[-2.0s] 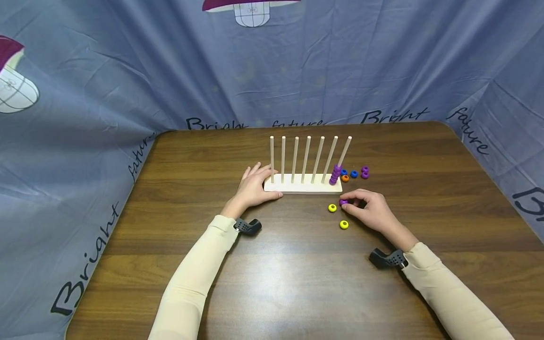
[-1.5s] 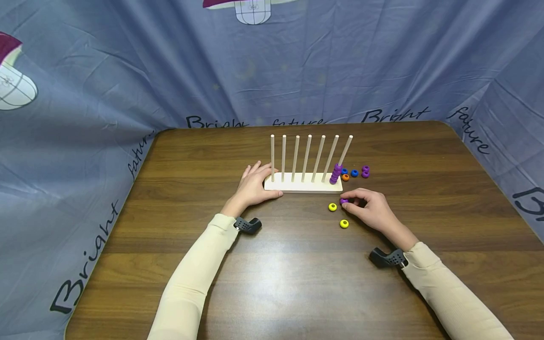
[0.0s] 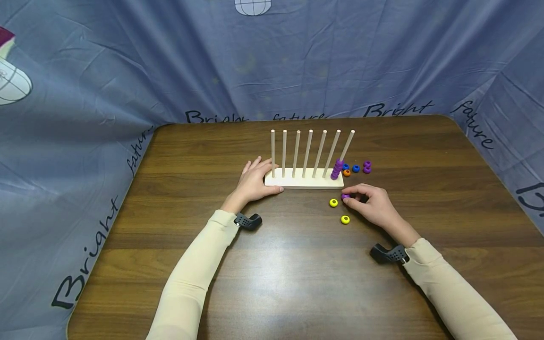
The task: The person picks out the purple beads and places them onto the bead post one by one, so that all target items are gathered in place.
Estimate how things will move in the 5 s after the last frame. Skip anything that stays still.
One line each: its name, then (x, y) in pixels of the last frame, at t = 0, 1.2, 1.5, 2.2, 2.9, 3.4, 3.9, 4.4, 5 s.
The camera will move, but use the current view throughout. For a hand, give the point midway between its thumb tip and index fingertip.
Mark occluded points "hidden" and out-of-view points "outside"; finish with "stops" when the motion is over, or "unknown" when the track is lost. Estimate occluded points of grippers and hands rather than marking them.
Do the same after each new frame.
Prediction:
purple bead: (346, 197) (346, 197) (345, 196) (346, 195) (358, 169) (361, 135) (353, 130) (350, 140) (347, 145)
right hand: (350, 197) (350, 196) (350, 197) (350, 196) (365, 170) (365, 136) (358, 130) (355, 140) (355, 147)

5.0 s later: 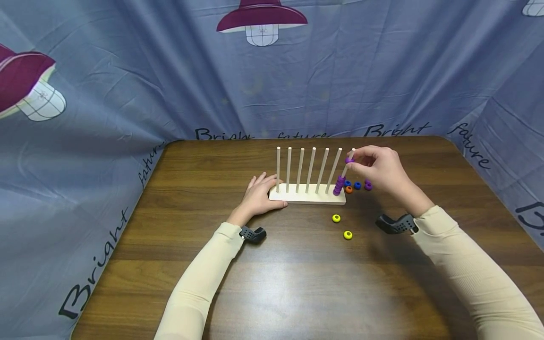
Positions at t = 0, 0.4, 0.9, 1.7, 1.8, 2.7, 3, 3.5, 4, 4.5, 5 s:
purple bead: (348, 161) (343, 175) stops
right hand: (356, 162) (356, 164) (362, 168) (389, 175) (389, 178) (376, 186) stops

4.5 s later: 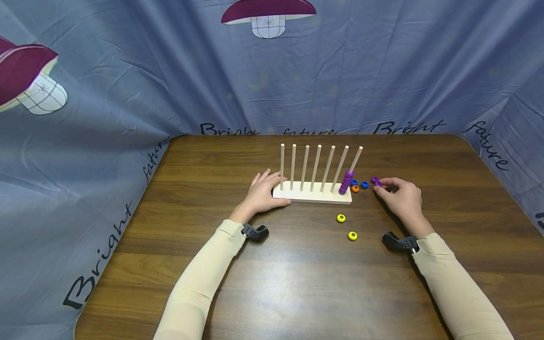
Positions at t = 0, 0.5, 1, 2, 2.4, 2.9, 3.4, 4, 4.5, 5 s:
purple bead: (378, 184) (378, 184) (378, 184) (377, 183) (377, 183) (378, 183) (378, 184) (378, 183) (377, 177) (379, 156)
right hand: (385, 185) (385, 185) (385, 185) (385, 184) (385, 184) (384, 184) (384, 185) (385, 184) (385, 176) (384, 156)

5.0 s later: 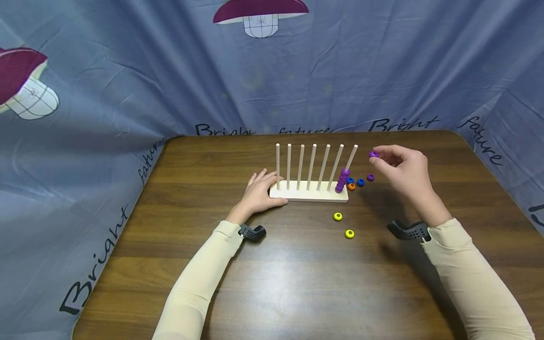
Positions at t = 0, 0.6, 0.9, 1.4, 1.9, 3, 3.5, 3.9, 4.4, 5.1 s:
purple bead: (374, 154) (366, 141) (359, 141) (355, 148) (353, 156) (347, 168) stops
right hand: (379, 154) (371, 141) (365, 143) (360, 151) (359, 159) (365, 156) (371, 156) (379, 159) (382, 165) (378, 173)

